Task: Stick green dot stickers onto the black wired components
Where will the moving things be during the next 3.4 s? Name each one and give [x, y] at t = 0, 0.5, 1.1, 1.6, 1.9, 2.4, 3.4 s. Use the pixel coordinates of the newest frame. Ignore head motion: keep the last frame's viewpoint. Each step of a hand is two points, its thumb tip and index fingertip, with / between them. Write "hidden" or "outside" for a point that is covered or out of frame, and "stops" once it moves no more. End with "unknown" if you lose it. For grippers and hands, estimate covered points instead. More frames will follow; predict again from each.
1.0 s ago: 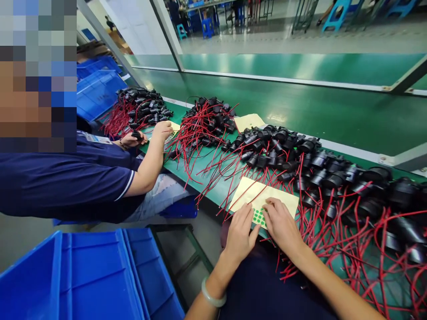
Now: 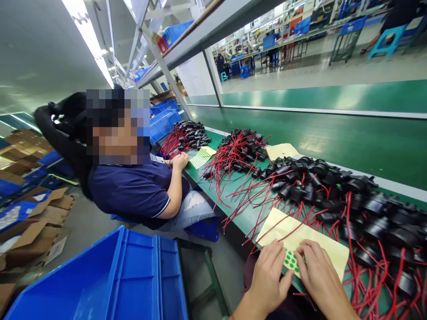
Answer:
black component with red wires: hidden hidden hidden [258, 150] [233, 150] [291, 269] [293, 269]
green dot sticker: hidden hidden hidden hidden [348, 251] [331, 297] [309, 285]
left hand: [291, 272]/[289, 248] [257, 203]/[258, 196] [266, 155]/[262, 151] [260, 155]/[257, 152] [244, 156]/[229, 144] [293, 275]/[293, 259] [298, 281]/[299, 261]
right hand: [296, 252]/[295, 254] [305, 251]/[303, 255] [312, 249]/[311, 259] [325, 258]/[322, 265] [354, 257]/[352, 264] [336, 297]/[333, 305] [322, 290]/[312, 285]

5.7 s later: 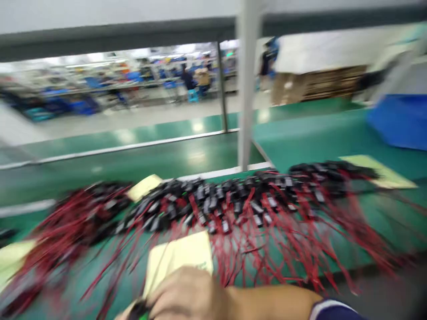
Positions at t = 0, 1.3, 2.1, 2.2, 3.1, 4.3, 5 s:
black component with red wires: [139, 312] [157, 308] [180, 207] hidden hidden hidden hidden
green dot sticker: [143, 316] [156, 288] hidden hidden hidden hidden hidden
left hand: [187, 264]/[182, 248] outside/[151, 301] [192, 309]/[193, 291] [199, 304]/[199, 284] [195, 308]/[193, 283] [129, 234]/[125, 234] [121, 238]/[121, 235]
right hand: outside [167, 307]/[144, 274] [180, 213]/[178, 205] [186, 226]/[185, 225] [192, 277]/[187, 277] [188, 268]/[190, 276] [190, 268]/[189, 276]

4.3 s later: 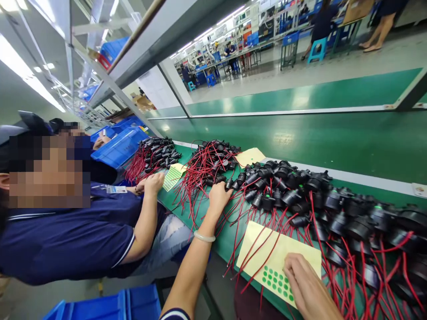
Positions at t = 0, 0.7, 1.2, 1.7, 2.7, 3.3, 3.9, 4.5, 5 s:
black component with red wires: hidden hidden hidden hidden [253, 303] [252, 305] [251, 307] [248, 319] [248, 316]
left hand: [231, 190]/[228, 189] [226, 190]/[226, 187] [220, 182]/[219, 177] [223, 181]/[221, 178] outside/[266, 306] outside/[270, 317] outside/[268, 318] outside outside
right hand: [287, 268]/[287, 278] [288, 269]/[286, 276] [288, 269]/[287, 277] [293, 271]/[294, 281] outside outside outside outside outside

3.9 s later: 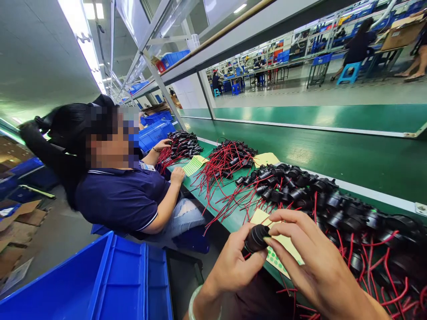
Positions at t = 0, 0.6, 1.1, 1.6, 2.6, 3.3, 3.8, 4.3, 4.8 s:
green dot sticker: [265, 237] [264, 243] [262, 242] [259, 237] [267, 241] [272, 243] [269, 243] [271, 245] hidden
left hand: [267, 252]/[267, 245] [266, 253]/[266, 247] [265, 251]/[264, 248] [264, 246]/[263, 243] [261, 245]/[262, 241] [269, 248]/[266, 245] [267, 248]/[266, 244] [270, 253]/[269, 250] [263, 254]/[265, 251]
right hand: [277, 240]/[267, 236] [279, 254]/[266, 247] [277, 255]/[263, 246] [274, 252]/[260, 241] [274, 242]/[270, 242] [280, 241]/[276, 248] [276, 241]/[278, 246] [279, 251]/[275, 248] [288, 268]/[271, 252]

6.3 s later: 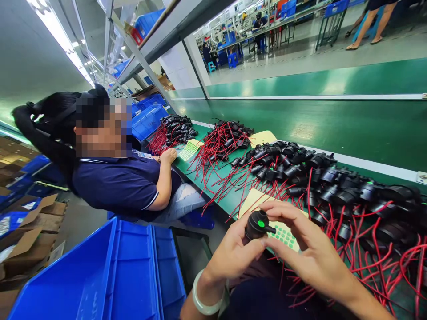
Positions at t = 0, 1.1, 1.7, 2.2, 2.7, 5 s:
black component with red wires: [258, 226] [313, 235] outside outside hidden hidden
green dot sticker: [261, 224] [315, 226] hidden hidden hidden hidden
left hand: [271, 237]/[272, 219] [306, 218]/[328, 228] [295, 225]/[289, 222] unknown
right hand: [269, 238]/[266, 217] [315, 246]/[314, 211] outside unknown

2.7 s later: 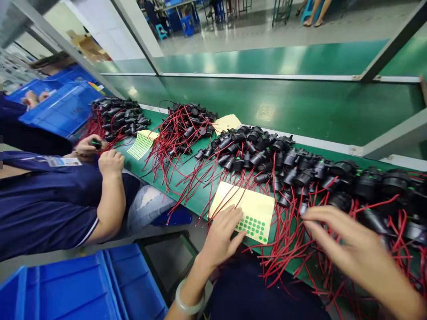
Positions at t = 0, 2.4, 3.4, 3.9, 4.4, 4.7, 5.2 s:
black component with red wires: hidden [167, 153] [191, 255] [193, 261] [187, 270] [189, 262] [189, 262]
green dot sticker: hidden [250, 204] hidden hidden [181, 291] [183, 282] [193, 264]
left hand: [243, 231]/[244, 213] [174, 161]/[176, 156] [189, 285]/[204, 254] [194, 288]/[208, 259] [185, 302]/[204, 269] [190, 292]/[207, 255] [187, 288]/[209, 255]

